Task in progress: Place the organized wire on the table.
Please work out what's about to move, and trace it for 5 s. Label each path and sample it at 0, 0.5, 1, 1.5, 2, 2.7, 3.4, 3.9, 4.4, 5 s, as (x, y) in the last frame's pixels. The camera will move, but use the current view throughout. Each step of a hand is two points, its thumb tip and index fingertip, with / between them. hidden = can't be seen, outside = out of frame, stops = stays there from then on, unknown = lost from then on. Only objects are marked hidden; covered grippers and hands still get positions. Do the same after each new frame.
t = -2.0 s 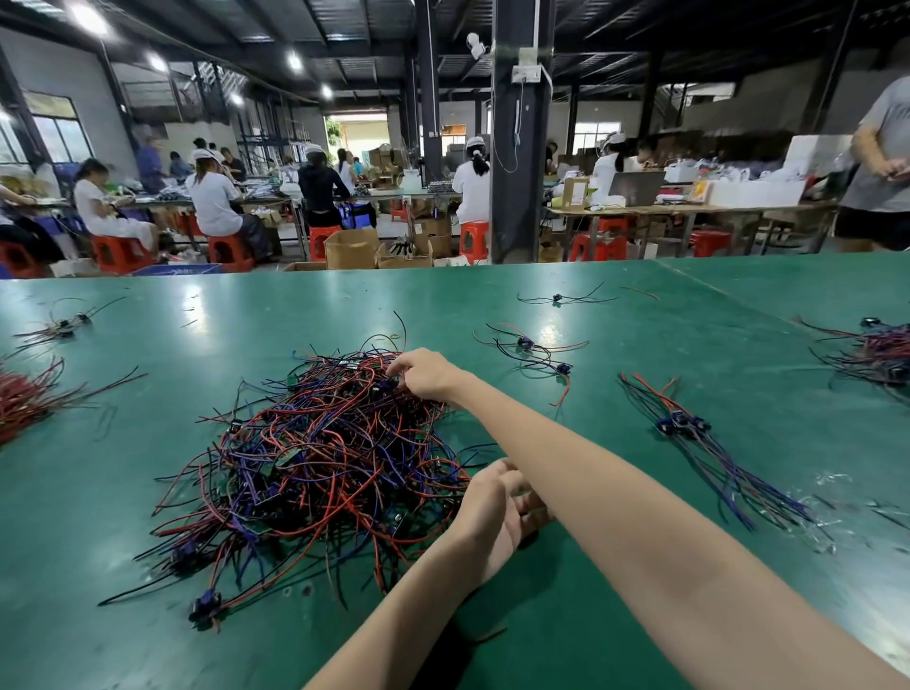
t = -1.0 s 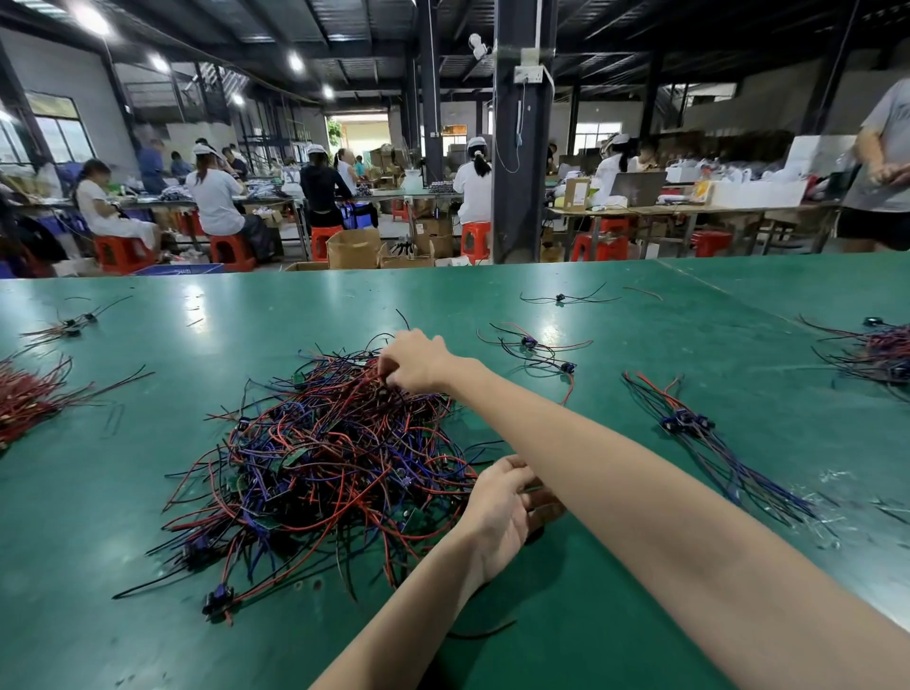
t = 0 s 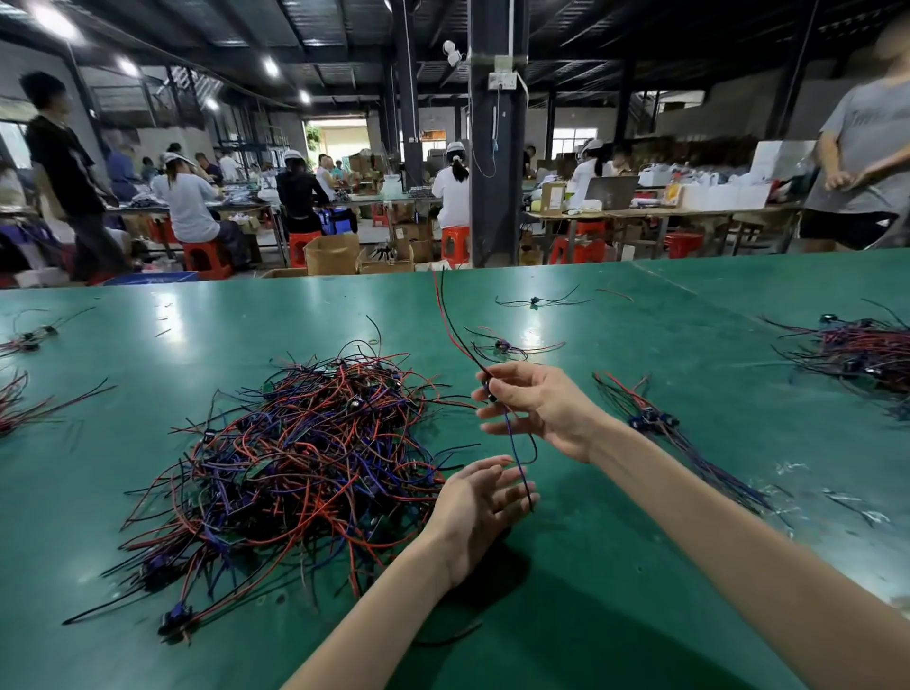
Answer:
red, black and blue wire with small module: (491, 391) (508, 384) (518, 401) (542, 400) (509, 446) (518, 473) (491, 485) (497, 505) (496, 515) (497, 513)
left hand: (502, 470)/(516, 463) (501, 450)/(528, 464) (555, 478)/(555, 475) (521, 472)/(538, 513) (514, 459)/(536, 473) (519, 462)/(537, 474) (501, 469)/(508, 474) (509, 484)/(519, 495) (510, 498)/(520, 505) (508, 496)/(516, 505)
right hand: (487, 388)/(479, 383) (508, 382)/(499, 375) (518, 402)/(510, 392) (540, 394)/(539, 390) (502, 436)/(512, 435) (532, 411)/(539, 415) (520, 412)/(514, 423) (518, 428)/(507, 435) (543, 439)/(529, 443) (540, 410)/(542, 416)

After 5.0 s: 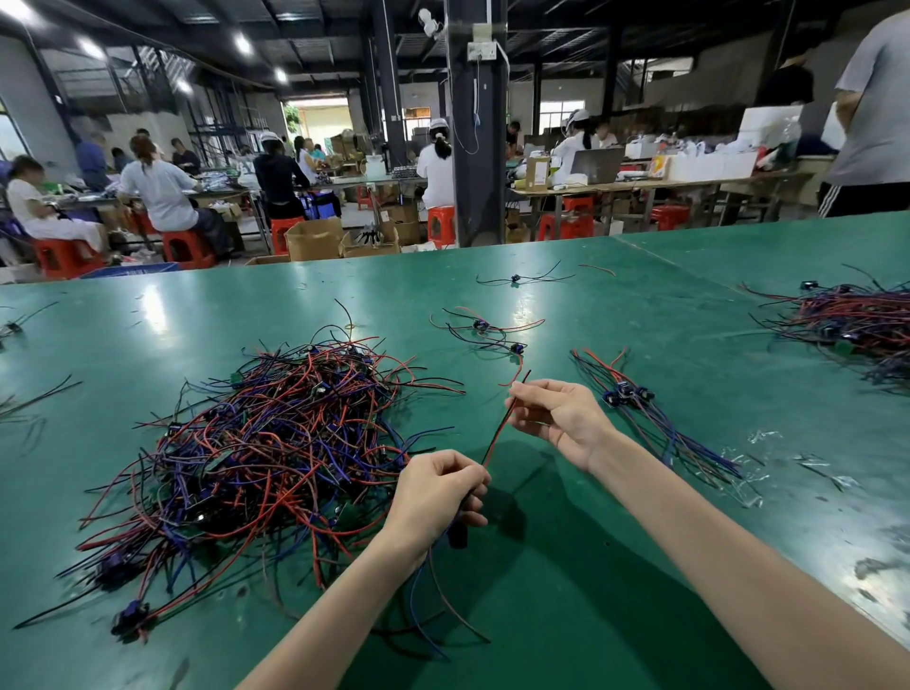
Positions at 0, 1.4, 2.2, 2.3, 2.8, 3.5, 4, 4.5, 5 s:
red, black and blue wire with small module: (466, 495) (467, 495) (468, 494) (469, 493) (471, 493) (457, 445) (459, 426) (457, 427) (448, 421)
left hand: (478, 478)/(485, 486) (479, 481)/(488, 490) (479, 485)/(488, 495) (480, 483)/(489, 493) (488, 474)/(492, 483) (460, 422)/(467, 424) (468, 438)/(470, 415) (463, 434)/(468, 420) (462, 436)/(456, 409)
right hand: (509, 389)/(512, 395) (520, 409)/(523, 417) (530, 407)/(532, 409) (530, 400)/(534, 403) (515, 384)/(512, 395) (456, 458)/(452, 470) (463, 453)/(454, 450) (464, 455)/(463, 471) (466, 458)/(464, 488)

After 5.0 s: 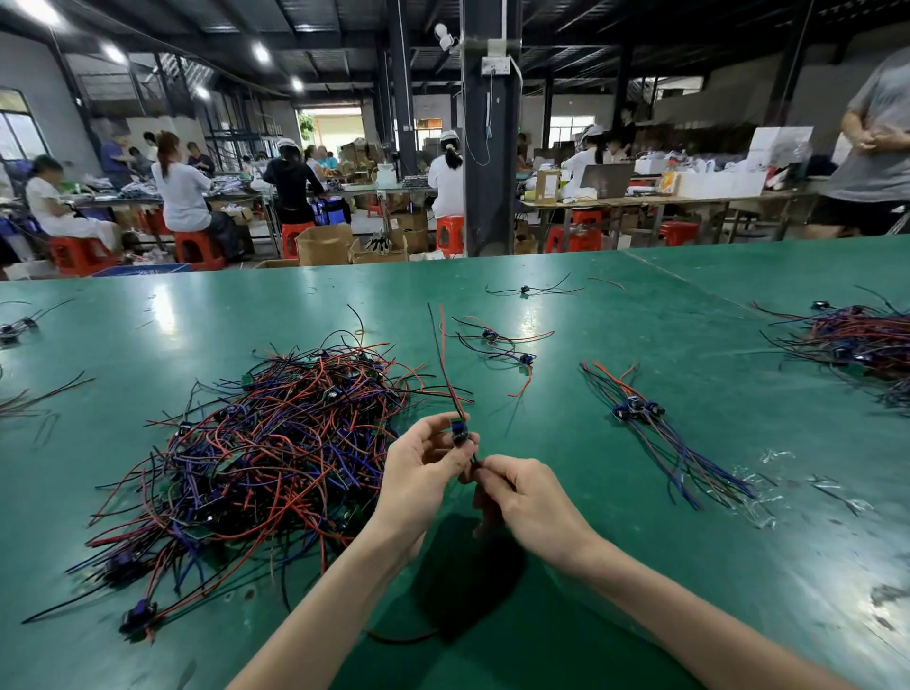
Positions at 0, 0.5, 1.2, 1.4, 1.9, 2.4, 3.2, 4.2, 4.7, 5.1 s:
red, black and blue wire with small module: (459, 430) (453, 422) (430, 414) (426, 412) (407, 405) (391, 400) (386, 395) (389, 396) (395, 400) (400, 405)
left hand: (473, 445)/(467, 418) (470, 439)/(455, 417) (446, 423)/(429, 408) (444, 420)/(427, 407) (423, 411)/(406, 398) (409, 404)/(391, 393) (401, 400)/(382, 388) (407, 407)/(384, 390) (410, 411)/(391, 396) (418, 416)/(397, 401)
right hand: (476, 468)/(475, 497) (468, 470)/(462, 489) (478, 475)/(486, 492) (485, 468)/(487, 491) (485, 482)/(476, 494) (473, 495)/(465, 503) (445, 517)/(441, 514) (438, 528)/(432, 506) (437, 529)/(435, 508) (438, 535)/(443, 510)

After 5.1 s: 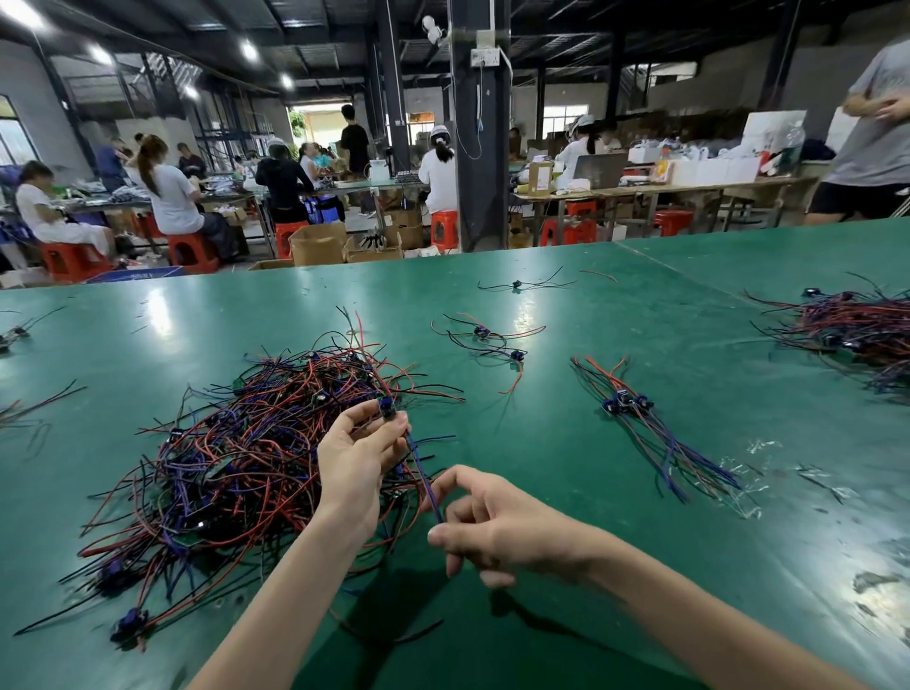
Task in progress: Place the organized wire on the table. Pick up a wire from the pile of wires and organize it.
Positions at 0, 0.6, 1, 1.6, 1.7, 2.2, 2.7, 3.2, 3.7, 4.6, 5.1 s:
red, black and blue wire with small module: (387, 407) (424, 423) (473, 416) (571, 328) (602, 317) (631, 402) hidden hidden hidden hidden hidden
red, black and blue wire with small module: hidden hidden hidden hidden hidden hidden hidden (324, 395) (315, 386) (359, 276) (485, 393)
left hand: (406, 417)/(384, 403) (440, 436)/(421, 419) (483, 432)/(471, 416) (485, 439)/(486, 410) (484, 441)/(490, 416) (469, 413)/(493, 406) (332, 387)/(321, 394) (332, 407)/(324, 381) (327, 381)/(319, 389) (340, 275)/(362, 282) (484, 387)/(496, 398)
right hand: (425, 535)/(431, 510) (448, 472)/(449, 509) (483, 453)/(496, 476) (575, 364)/(574, 371) (599, 357)/(599, 362) (645, 423)/(653, 422) (565, 410)/(573, 419) (548, 420)/(553, 432) (539, 428)/(542, 439) (527, 424)/(527, 438) (512, 404)/(495, 407)

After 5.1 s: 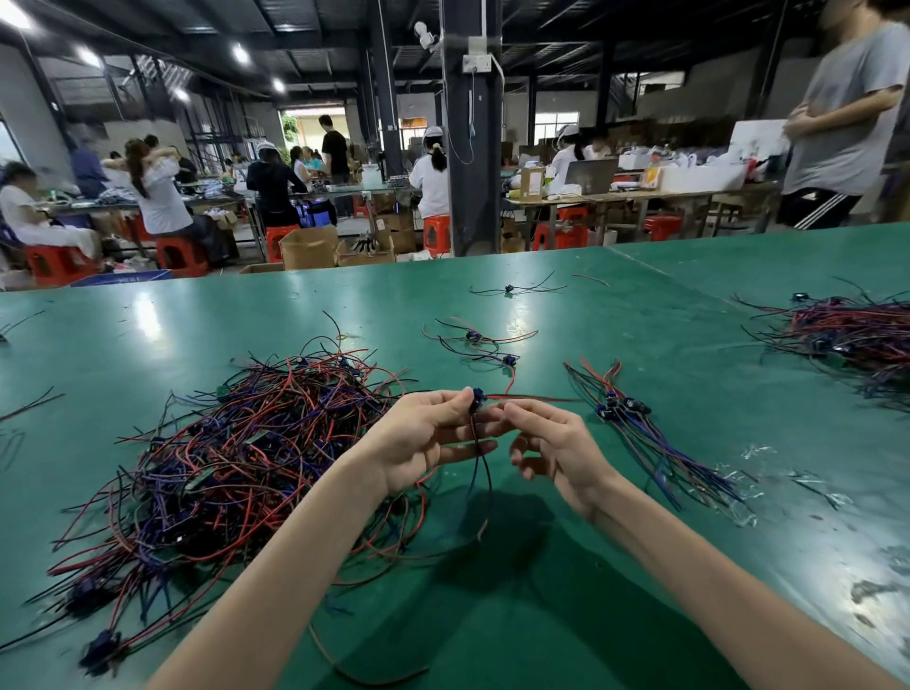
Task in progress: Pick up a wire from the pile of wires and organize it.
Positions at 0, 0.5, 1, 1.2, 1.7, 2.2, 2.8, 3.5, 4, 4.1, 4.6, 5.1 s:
red, black and blue wire with small module: (476, 400) (495, 431) (496, 459) (494, 468) (493, 493) (488, 493) (466, 484) (463, 490) (482, 507) (484, 509) (489, 515) (491, 516)
left hand: (475, 394)/(487, 405) (491, 429)/(505, 440) (498, 454)/(502, 467) (492, 461)/(497, 471) (503, 485)/(499, 492) (501, 482)/(493, 487) (481, 469)/(473, 480) (474, 480)/(469, 488) (496, 500)/(487, 503) (499, 503)/(490, 506) (504, 509)/(496, 513) (510, 506)/(501, 510)
right hand: (503, 411)/(486, 414) (501, 422)/(502, 424) (494, 444)/(497, 445) (490, 455)/(498, 458) (508, 425)/(506, 437) (550, 389)/(553, 399) (551, 387)/(568, 400) (553, 393)/(565, 409) (543, 399)/(557, 410) (551, 391)/(563, 409) (557, 400)/(573, 414) (555, 408)/(573, 423)

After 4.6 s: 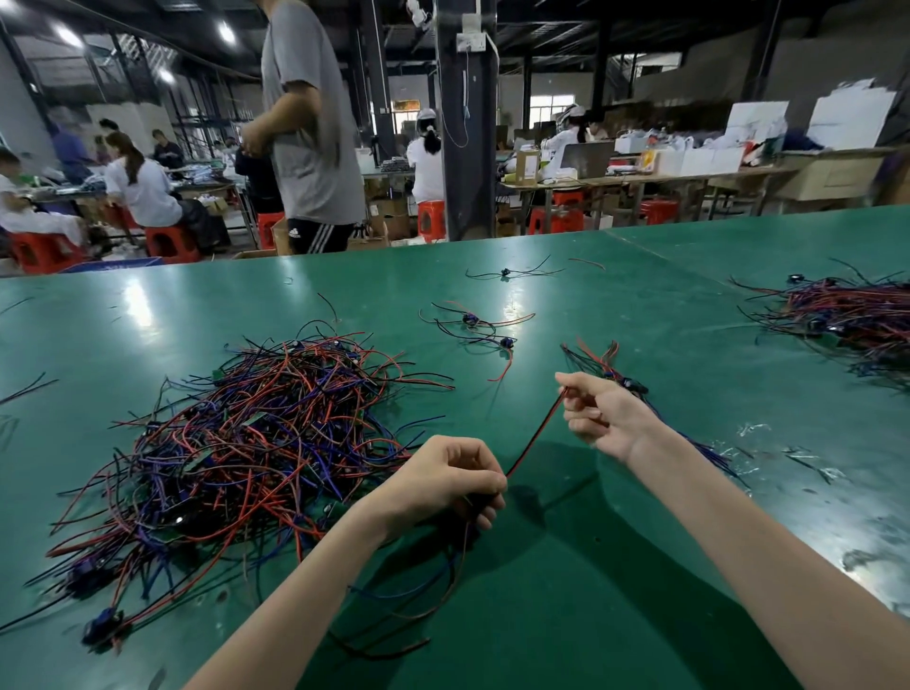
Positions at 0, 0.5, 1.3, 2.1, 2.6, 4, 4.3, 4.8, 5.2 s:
red, black and blue wire with small module: (488, 492) (490, 493) (456, 414) (462, 403) (446, 396) (405, 378) (391, 373) (393, 372) (386, 371)
left hand: (504, 486)/(495, 489) (509, 482)/(501, 485) (450, 397)/(462, 400) (464, 424)/(460, 407) (458, 413)/(450, 397) (421, 388)/(408, 378) (410, 382)/(398, 376) (410, 384)/(396, 373) (402, 379)/(390, 371)
right hand: (554, 379)/(571, 393) (553, 388)/(571, 401) (456, 439)/(458, 449) (459, 437)/(461, 440) (452, 449)/(462, 454) (438, 469)/(466, 469) (434, 470)/(461, 467) (443, 453)/(458, 482) (426, 468)/(448, 491)

